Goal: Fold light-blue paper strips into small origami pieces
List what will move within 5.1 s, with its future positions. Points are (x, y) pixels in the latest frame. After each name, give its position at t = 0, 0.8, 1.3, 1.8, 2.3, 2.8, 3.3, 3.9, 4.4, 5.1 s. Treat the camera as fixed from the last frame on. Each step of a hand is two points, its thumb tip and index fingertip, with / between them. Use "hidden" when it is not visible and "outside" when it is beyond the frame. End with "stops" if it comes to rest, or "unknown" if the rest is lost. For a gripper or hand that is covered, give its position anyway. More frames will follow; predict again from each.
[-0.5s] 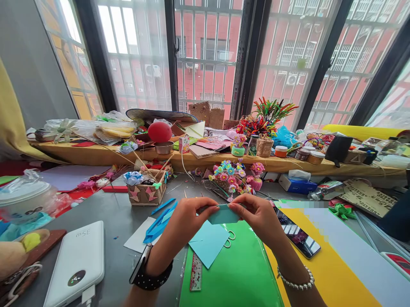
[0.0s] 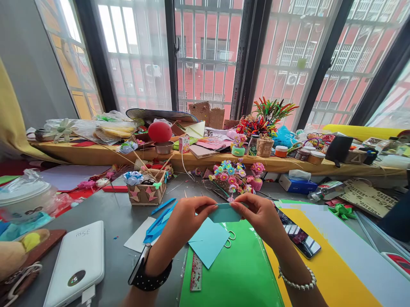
folded light-blue paper: (224, 213) (223, 215) (224, 211) (225, 211) (223, 223) (225, 213) (225, 212) (225, 211) (226, 221) (223, 219)
left hand: (217, 207)/(219, 211) (218, 208)/(219, 215) (217, 206)/(221, 207) (219, 205)/(219, 209) (222, 217)/(223, 219) (219, 208)/(217, 213) (218, 209)/(218, 212) (220, 206)/(221, 209) (226, 217)/(228, 219) (225, 210)/(226, 215)
right hand: (231, 204)/(232, 209) (228, 206)/(229, 211) (232, 204)/(232, 207) (234, 204)/(235, 209) (225, 214)/(225, 218) (233, 204)/(234, 209) (232, 205)/(233, 209) (235, 207)/(233, 206) (230, 212)/(232, 217) (230, 207)/(229, 210)

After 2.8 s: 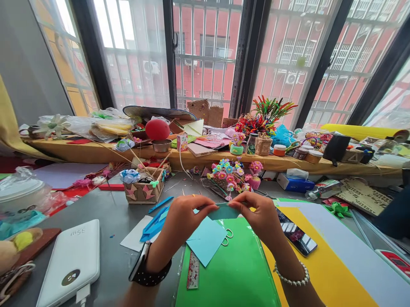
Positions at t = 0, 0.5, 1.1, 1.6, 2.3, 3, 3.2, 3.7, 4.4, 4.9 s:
left hand: (215, 207)/(214, 211) (215, 208)/(215, 211) (217, 204)/(218, 208) (223, 216)/(225, 217) (222, 209)/(223, 214) (216, 205)/(212, 206) (214, 202)/(210, 206) (221, 206)/(222, 206) (216, 196)/(218, 205) (220, 205)/(221, 206)
right hand: (230, 203)/(231, 208) (229, 204)/(230, 208) (232, 206)/(230, 205) (227, 211)/(229, 216) (227, 206)/(226, 208) (224, 212)/(222, 212) (225, 207)/(223, 205) (227, 204)/(221, 202) (226, 206)/(221, 202) (227, 203)/(221, 206)

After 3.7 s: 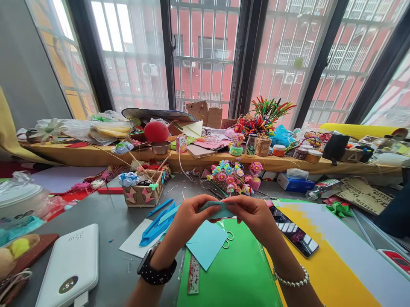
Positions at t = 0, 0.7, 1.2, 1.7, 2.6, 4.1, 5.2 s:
left hand: (221, 208)/(222, 209) (216, 199)/(218, 208) (220, 208)/(220, 208) stops

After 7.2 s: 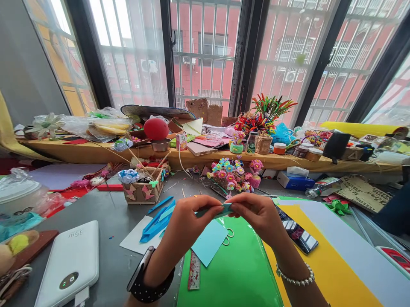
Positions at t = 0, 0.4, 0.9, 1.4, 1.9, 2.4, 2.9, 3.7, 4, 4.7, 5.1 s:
folded light-blue paper: (222, 211) (222, 210) (224, 213) (225, 213) (224, 214) (218, 207) (219, 210) (219, 196) (216, 193) (215, 197) (212, 197)
left hand: (222, 208)/(224, 210) (223, 208)/(225, 211) (224, 209)/(226, 213) (225, 210)/(226, 214) (224, 210)/(226, 216) (220, 200)/(221, 204) (223, 202)/(225, 208) (223, 196)/(221, 199) (219, 194)/(222, 201) (221, 198)/(223, 206) (216, 189)/(220, 204)
right hand: (231, 206)/(226, 206) (231, 209)/(227, 205) (229, 207)/(228, 208) (229, 205)/(229, 209) (234, 198)/(228, 206) (226, 205)/(224, 198) (226, 202)/(227, 209) (228, 199)/(223, 198) (228, 201)/(220, 195) (228, 200)/(220, 196) (223, 205)/(214, 200)

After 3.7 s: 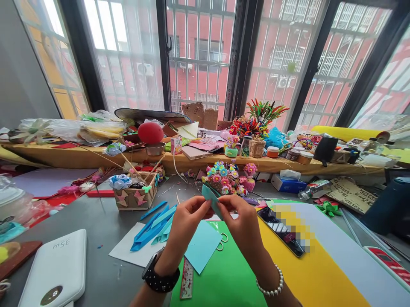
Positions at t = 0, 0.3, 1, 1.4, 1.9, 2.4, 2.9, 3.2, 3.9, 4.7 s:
left hand: (215, 202)/(214, 205) (212, 199)/(215, 206) (214, 204)/(215, 212) (208, 195)/(213, 209) (203, 194)/(208, 207) (204, 208)/(211, 202) (205, 209)/(206, 208) (208, 208)/(207, 204) (211, 208)/(210, 205) (207, 206)/(207, 202)
right hand: (220, 205)/(216, 204) (220, 206)/(213, 201) (220, 206)/(212, 201) (215, 211)/(206, 206) (217, 211)/(211, 199) (220, 213)/(216, 201) (222, 213)/(220, 209) (223, 211)/(223, 210) (225, 205)/(229, 202) (231, 200)/(234, 200)

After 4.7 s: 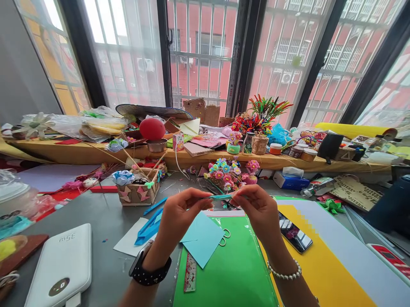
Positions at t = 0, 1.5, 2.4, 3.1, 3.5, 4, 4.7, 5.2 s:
folded light-blue paper: (219, 198) (214, 198) (211, 204) (216, 206) (216, 209) (215, 214) (213, 211) (211, 209)
left hand: (211, 201)/(210, 198) (214, 203)/(214, 197) (209, 206)/(208, 209) (213, 204)/(213, 207) (214, 208)/(215, 209) (214, 211)/(213, 215) (217, 212)/(218, 208) (218, 214)/(219, 209)
right hand: (235, 196)/(238, 196) (231, 197)/(228, 197) (220, 203)/(221, 208) (224, 206)/(220, 206) (223, 209)/(218, 210) (224, 215)/(218, 219) (223, 208)/(222, 212) (221, 212)/(219, 211)

